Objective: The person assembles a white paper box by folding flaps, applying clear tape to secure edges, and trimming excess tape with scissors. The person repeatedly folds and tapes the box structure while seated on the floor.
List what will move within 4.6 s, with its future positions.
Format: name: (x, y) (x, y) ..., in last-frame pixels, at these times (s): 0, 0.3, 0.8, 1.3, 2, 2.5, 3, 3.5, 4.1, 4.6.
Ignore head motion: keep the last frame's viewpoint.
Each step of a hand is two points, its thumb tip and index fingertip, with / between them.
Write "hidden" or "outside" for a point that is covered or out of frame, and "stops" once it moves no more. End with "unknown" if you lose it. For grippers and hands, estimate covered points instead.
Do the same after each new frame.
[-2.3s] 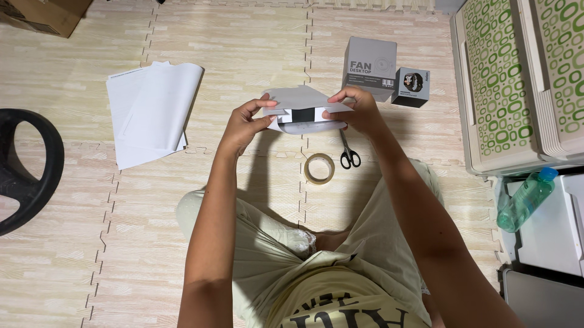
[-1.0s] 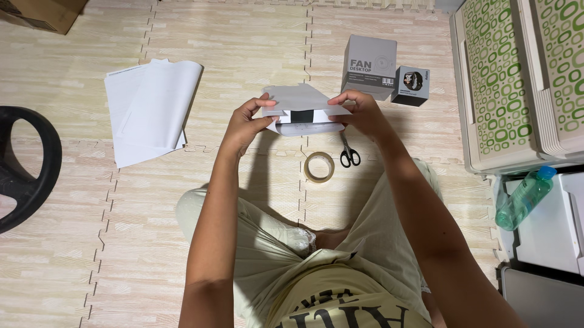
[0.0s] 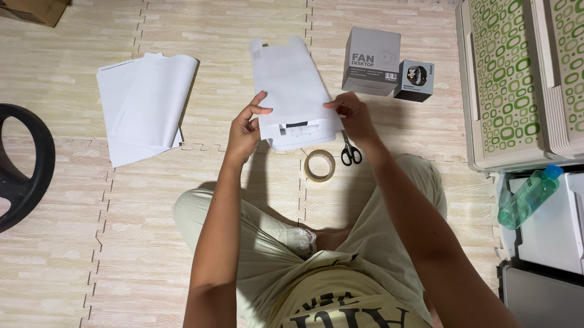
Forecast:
white paper-wrapped box: (291, 94) (285, 99) (279, 97) (283, 102) (231, 107) (223, 115) (222, 112) (225, 112) stops
black-handled scissors: (349, 148) (349, 148) (349, 148) (349, 144) (349, 140) (338, 135) (319, 143) (317, 134) (321, 135) (326, 134)
left hand: (271, 127)/(271, 111) (267, 133)/(266, 123) (263, 142)/(261, 125) (274, 131)/(268, 135) (280, 122)/(278, 122) (279, 121)/(270, 121) (284, 120)/(271, 118) stops
right hand: (325, 114)/(326, 107) (315, 125)/(316, 117) (313, 134)/(312, 116) (326, 133)/(324, 119) (349, 156)/(358, 153) (345, 151)/(339, 153) (316, 160)/(314, 164) (310, 147)/(311, 155) (312, 148)/(316, 157) (316, 148)/(316, 156)

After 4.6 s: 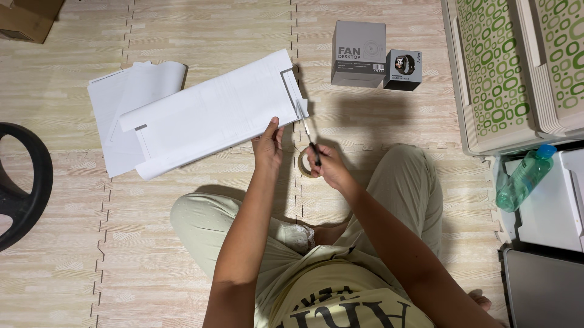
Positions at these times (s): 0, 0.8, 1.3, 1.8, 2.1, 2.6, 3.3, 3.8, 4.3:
white paper-wrapped box: (215, 114) (216, 114) (224, 115) (230, 120) (233, 120) (233, 119) (236, 118) (238, 114) (251, 109)
black-handled scissors: (308, 136) (308, 110) (305, 115) (308, 103) (308, 102) (311, 101) (317, 105) (352, 132) (339, 143)
left hand: (277, 121)/(263, 119) (284, 128)/(270, 121) (285, 129)/(273, 125) (292, 135)/(282, 129) (295, 135)/(284, 130) (297, 135)/(284, 129) (298, 136)/(287, 132) (292, 140)/(278, 136) (286, 139)/(272, 136)
right hand: (308, 147)/(309, 155) (305, 117)/(310, 131) (300, 129)/(310, 139) (300, 119)/(317, 127) (302, 118)/(318, 128) (304, 118)/(318, 129) (311, 115)/(322, 129) (342, 141)/(355, 149) (336, 159)/(349, 155)

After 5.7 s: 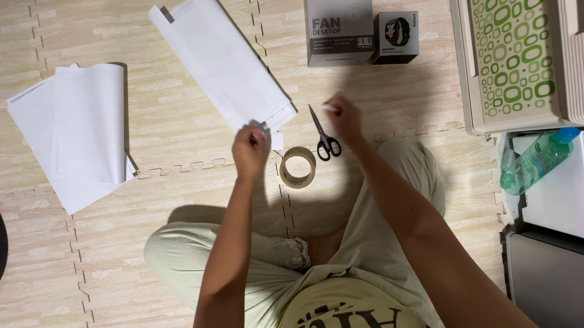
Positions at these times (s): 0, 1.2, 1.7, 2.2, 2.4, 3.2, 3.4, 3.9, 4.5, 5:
small white paper scrap: (328, 108) (274, 140) (274, 140) (371, 94) (388, 97) stops
small white paper scrap: (276, 140) (276, 140) (276, 140) (276, 140) (276, 140) (276, 140) (276, 140) (283, 135) (331, 104) (384, 101)
left hand: (258, 135)/(262, 136) (278, 153)/(270, 148) (279, 153)/(270, 142) (286, 149)/(282, 130) (289, 146)/(284, 130) (289, 143)/(276, 139) (285, 146)/(275, 138) (285, 146)/(277, 135) (310, 132)/(305, 118) (343, 134)/(340, 125)
right hand: (324, 110)/(327, 106) (281, 143)/(284, 131) (280, 143)/(282, 138) (370, 97)/(377, 93) (386, 102)/(391, 101) (331, 113)/(334, 115) (297, 134)/(298, 132) (286, 140)/(291, 137) (333, 108)/(336, 106) (387, 102)/(392, 102)

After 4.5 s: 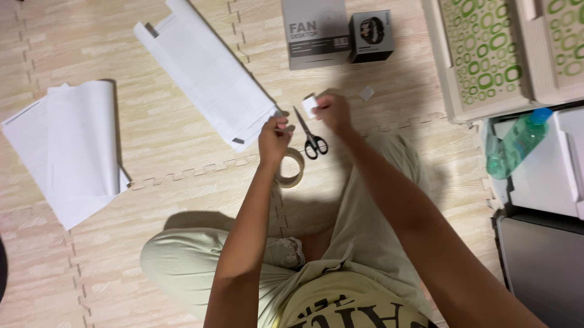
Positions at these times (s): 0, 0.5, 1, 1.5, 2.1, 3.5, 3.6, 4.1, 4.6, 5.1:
roll of clear tape: (287, 168) (287, 168) (283, 166) (264, 171) (247, 179) (251, 172) (252, 170) (245, 169) (235, 163) (244, 171)
small white paper scrap: (310, 106) (362, 99) (357, 103) stops
left hand: (291, 134)/(286, 121) (323, 133)/(320, 124) (304, 192)/(290, 173) (266, 185)/(263, 176) (254, 193)/(249, 186) (250, 178)/(246, 170) (249, 178)/(245, 170) (247, 177)/(243, 170) (237, 164)/(234, 160) (242, 160)/(228, 152)
right hand: (313, 110)/(316, 107) (364, 99)/(369, 99) (313, 137)/(312, 134) (277, 170)/(272, 152) (257, 164)/(257, 164) (259, 161)/(251, 145) (261, 158)/(252, 152) (251, 154)/(253, 155) (245, 165)/(248, 165) (246, 159)/(246, 159)

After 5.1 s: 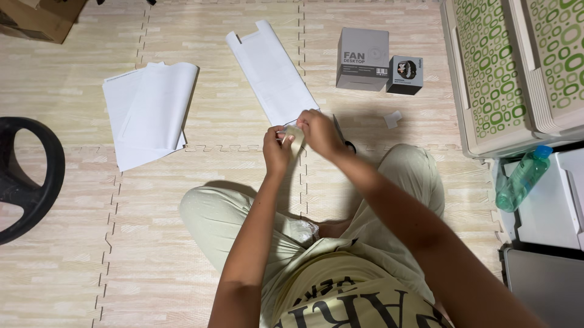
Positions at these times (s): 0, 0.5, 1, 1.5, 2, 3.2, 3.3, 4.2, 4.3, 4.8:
black-handled scissors: (342, 138) (342, 138) (342, 138) hidden hidden (338, 138) (341, 140) (326, 140) stops
roll of clear tape: (293, 142) (304, 135) (304, 141) (298, 134) (302, 144) (287, 162) (288, 162) (293, 166) stops
left hand: (292, 137)/(283, 128) (307, 129)/(302, 119) (301, 125)/(301, 126) (308, 137)/(298, 121) (305, 143)/(302, 118) (292, 157)/(286, 133) (292, 157)/(286, 133) (297, 160)/(294, 133) stops
right hand: (302, 125)/(301, 126) (311, 118)/(305, 119) (308, 123)/(304, 123) (309, 124)/(299, 92) (317, 118)/(308, 88) (340, 150)/(349, 154) (342, 143)/(341, 150) (333, 148)/(340, 152) (333, 148)/(337, 151) (337, 150)/(343, 154)

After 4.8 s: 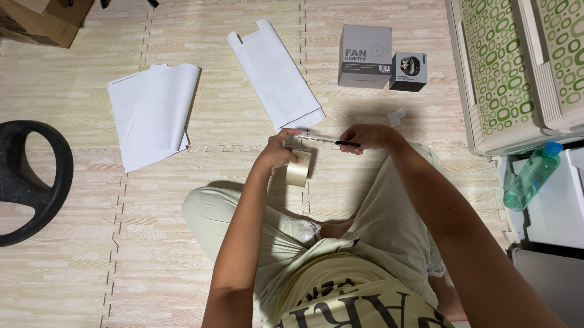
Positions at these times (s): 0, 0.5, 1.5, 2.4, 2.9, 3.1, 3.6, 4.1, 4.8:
black-handled scissors: (331, 141) (336, 143) (355, 124) (350, 121) stops
roll of clear tape: (298, 168) (298, 165) (319, 161) stops
strip of clear tape: hidden (298, 131) (338, 142) (322, 135) (302, 133) (303, 126) (320, 92) (326, 81) (332, 39)
left hand: (301, 162)/(300, 134) (302, 162)/(297, 123) (332, 171)/(348, 140) (315, 136)/(320, 137) (297, 130)/(300, 139) (291, 133)/(291, 132) (278, 133)/(265, 111) (275, 121)/(263, 100) (265, 90)/(261, 81)
right hand: (340, 149)/(347, 153) (341, 155)/(354, 150) (349, 144)/(365, 134) (329, 133)/(327, 133) (308, 136)/(307, 134) (308, 129)/(306, 127) (325, 107)/(324, 90) (327, 104)/(331, 79) (322, 61)/(339, 38)

